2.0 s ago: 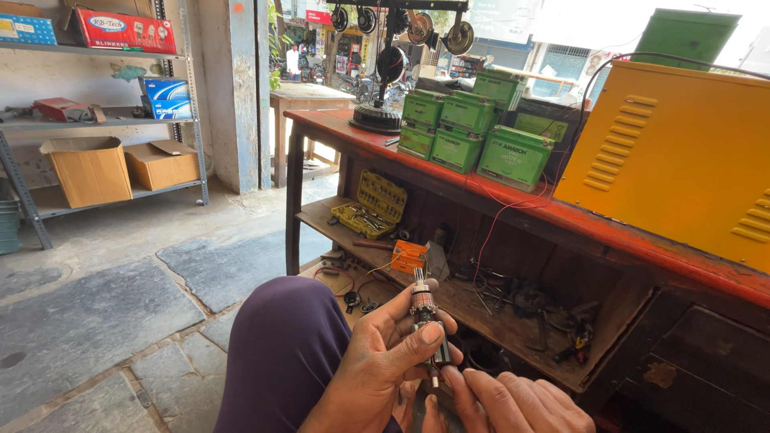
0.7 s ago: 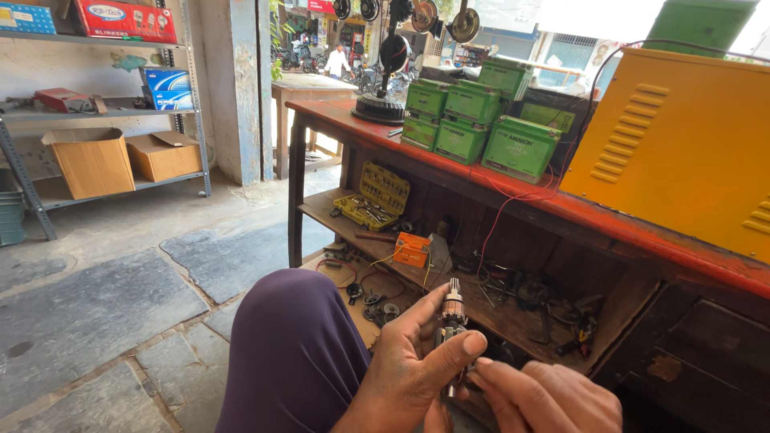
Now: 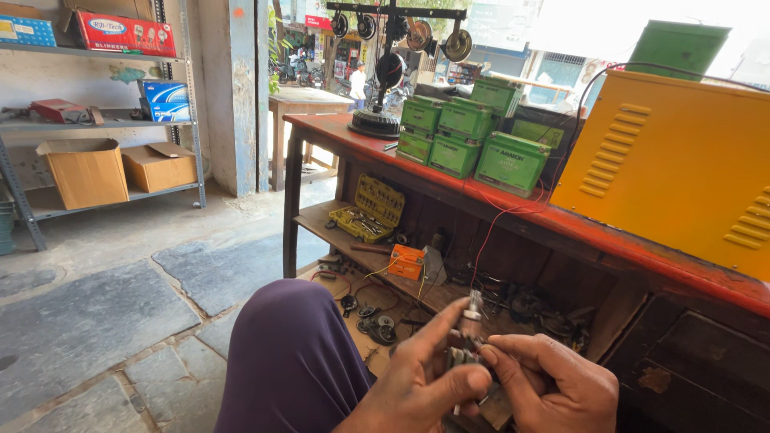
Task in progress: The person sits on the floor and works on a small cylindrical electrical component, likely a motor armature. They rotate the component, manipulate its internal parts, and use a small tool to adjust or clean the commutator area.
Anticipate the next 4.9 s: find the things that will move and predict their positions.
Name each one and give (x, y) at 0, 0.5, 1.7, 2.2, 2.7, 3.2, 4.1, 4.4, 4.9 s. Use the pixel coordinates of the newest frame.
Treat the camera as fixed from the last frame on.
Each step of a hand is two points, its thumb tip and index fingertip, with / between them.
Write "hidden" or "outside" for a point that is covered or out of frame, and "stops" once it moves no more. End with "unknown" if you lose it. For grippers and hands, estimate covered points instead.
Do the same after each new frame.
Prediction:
small motor armature with copper wire: (466, 349) (459, 344) (448, 348) (436, 346) (416, 339) (413, 339) (423, 331) (426, 330) (434, 337)
left hand: (477, 367)/(472, 308) (458, 357)/(467, 302) (447, 327)/(466, 321) (420, 313)/(450, 311) (401, 306)/(425, 301) (391, 301)/(421, 300) (411, 311)/(424, 287) (435, 320)/(423, 288) (445, 323)/(442, 303)
right hand: (490, 350)/(495, 341) (486, 345)/(491, 335) (488, 344)/(493, 327) (468, 353)/(470, 338) (440, 362)/(436, 348) (439, 369)/(441, 359) (446, 370)/(449, 370) (445, 375)/(452, 379) (456, 387)/(458, 379)

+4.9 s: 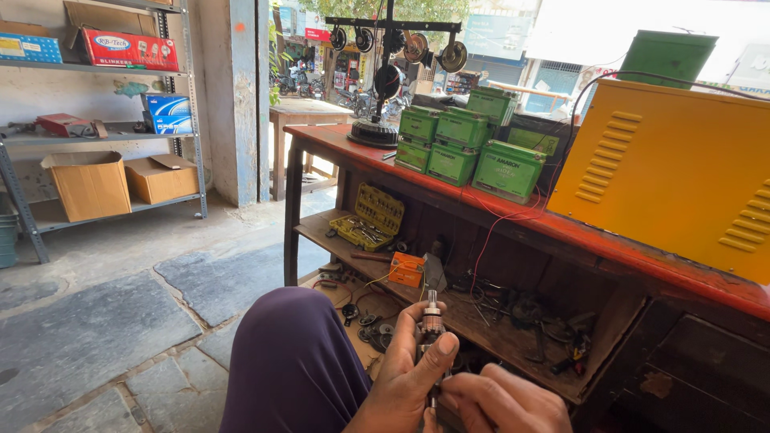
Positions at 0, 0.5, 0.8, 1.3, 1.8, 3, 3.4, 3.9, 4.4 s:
small motor armature with copper wire: (432, 343) (451, 362) (452, 363) (465, 361) (456, 364) (443, 373) (449, 369) (439, 362) (433, 368)
left hand: (442, 328)/(440, 309) (436, 340)/(464, 323) (467, 384)/(464, 324) (469, 388)/(476, 317) (445, 375)/(475, 330) (436, 373)/(463, 352) (446, 381)/(467, 355) (435, 365)/(458, 339) (423, 354)/(447, 330)
right hand: (454, 393)/(456, 386) (464, 377)/(469, 364) (474, 376)/(480, 364) (485, 364)/(499, 351) (483, 371)/(488, 357) (473, 379)/(481, 362) (478, 370)/(487, 360) (457, 390)/(458, 365) (448, 397)/(451, 370)

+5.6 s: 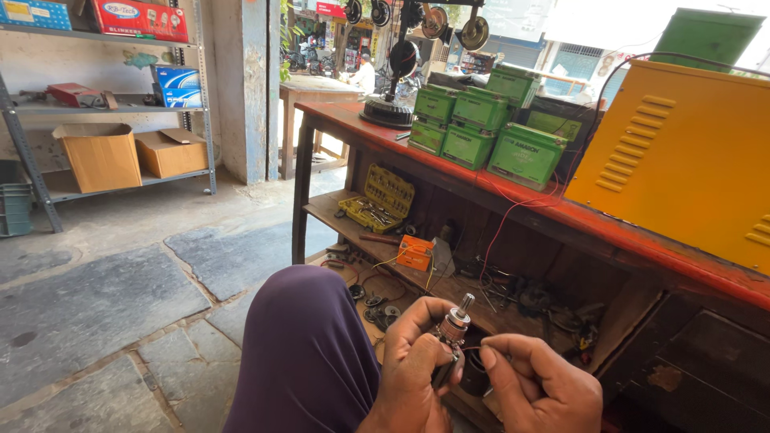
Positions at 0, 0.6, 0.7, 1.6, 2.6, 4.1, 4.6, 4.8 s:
small motor armature with copper wire: (448, 344) (459, 343) (461, 345) (466, 347) (134, 391) (266, 345) (223, 326) (232, 351)
flat brass-coloured strip with holes: hidden hidden hidden hidden hidden hidden (391, 355) (326, 362)
left hand: (443, 344)/(460, 320) (453, 363)/(471, 329) (454, 367)/(475, 332) (471, 361)/(469, 323) (146, 383)/(153, 361) (268, 373)/(289, 335) (228, 357)/(232, 315) (242, 369)/(239, 323)
right hand: (490, 351)/(491, 344) (475, 376)/(479, 362) (475, 374)/(476, 360) (485, 370)/(493, 353) (389, 310)/(387, 297) (460, 302)/(466, 266) (384, 354)/(388, 341) (325, 364)/(333, 358)

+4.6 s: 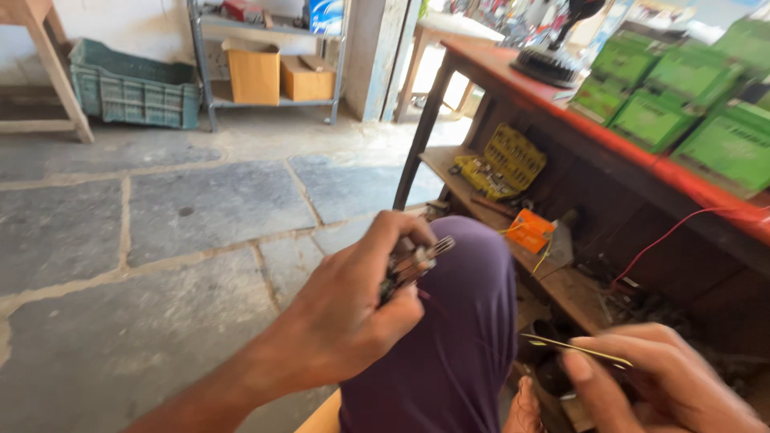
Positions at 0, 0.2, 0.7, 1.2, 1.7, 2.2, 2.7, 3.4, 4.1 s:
small motor armature with copper wire: (404, 269) (407, 297) (412, 302) (417, 305) (417, 305) (417, 302) (416, 300) (415, 302) (430, 323)
flat brass-coloured strip with holes: (577, 350) (488, 335) (456, 338) (461, 341) (478, 347) (482, 349) (461, 344) (456, 348) (522, 340)
left hand: (407, 303)/(413, 260) (415, 319)/(418, 270) (414, 321)/(418, 274) (422, 321)/(425, 277) (422, 321)/(424, 278) (422, 319)/(428, 279) (419, 317)/(423, 278) (421, 321)/(425, 281) (438, 345)/(445, 306)
right hand: (568, 346)/(576, 333) (488, 337)/(495, 333) (431, 326)/(457, 327) (438, 324)/(463, 341) (459, 328)/(483, 345) (462, 321)/(480, 341) (447, 330)/(461, 341) (444, 336)/(459, 356) (504, 346)/(496, 335)

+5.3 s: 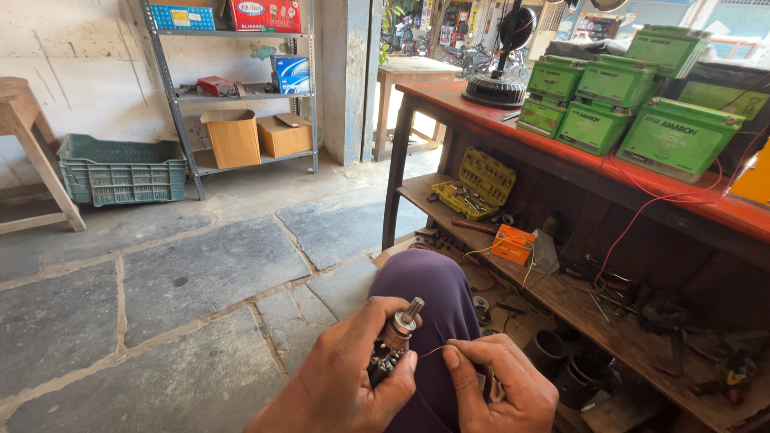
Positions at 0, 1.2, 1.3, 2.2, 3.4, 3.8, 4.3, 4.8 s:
small motor armature with copper wire: (391, 343) (393, 348) (394, 347) (379, 335) (376, 324) (377, 323) (369, 336) (381, 367)
flat brass-coloured strip with holes: (490, 382) (473, 375) (460, 367) (465, 347) (483, 340) (476, 349) (526, 364) (502, 372)
left hand: (411, 357)/(408, 315) (415, 364)/(407, 316) (414, 362)/(407, 317) (405, 356)/(396, 307) (402, 352)/(401, 308) (403, 353)/(400, 312) (402, 356)/(396, 320) (422, 381)/(413, 341)
right hand: (449, 345)/(454, 345) (454, 360)/(463, 346) (450, 368)/(451, 350) (446, 340)/(451, 341) (463, 332)/(460, 338) (460, 341)/(458, 349) (508, 353)/(496, 321) (456, 375)/(460, 350)

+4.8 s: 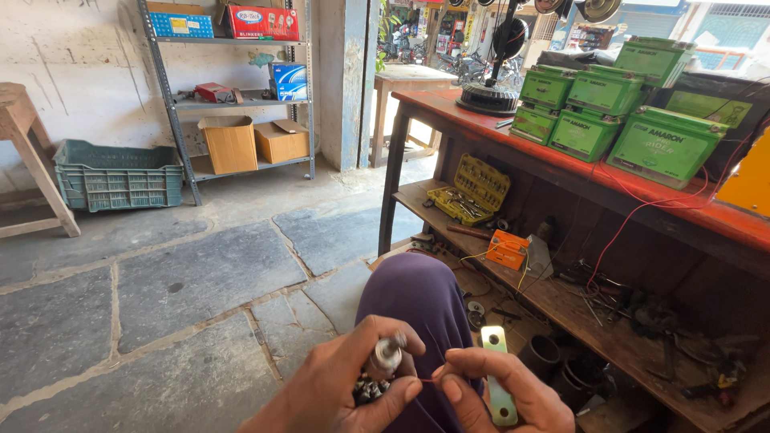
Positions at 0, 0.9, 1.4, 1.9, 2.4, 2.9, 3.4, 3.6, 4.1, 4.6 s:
small motor armature with copper wire: (378, 370) (360, 345) (392, 420) (397, 403) (398, 412) (396, 412) (391, 411) (391, 408) (387, 408) (385, 404)
flat brass-coloured strip with holes: (498, 375) (496, 387) (481, 382) (539, 362) (473, 395) (469, 373) (454, 371) (453, 373) (461, 373) (462, 376)
left hand: (419, 384)/(410, 345) (414, 375)/(398, 324) (424, 415)/(433, 366) (412, 376)/(416, 339) (410, 387)/(408, 368) (411, 384)/(416, 363) (410, 382)/(416, 357) (413, 376)/(419, 352) (407, 379)/(416, 351) (400, 371)/(410, 344)
right hand: (453, 378)/(456, 353) (440, 399)/(448, 372) (458, 410)/(460, 398) (523, 355)/(537, 331) (464, 373)/(454, 353) (460, 363)/(466, 346) (443, 361)/(444, 348) (434, 363)/(435, 346) (445, 360)/(448, 348) (446, 357)/(448, 343)

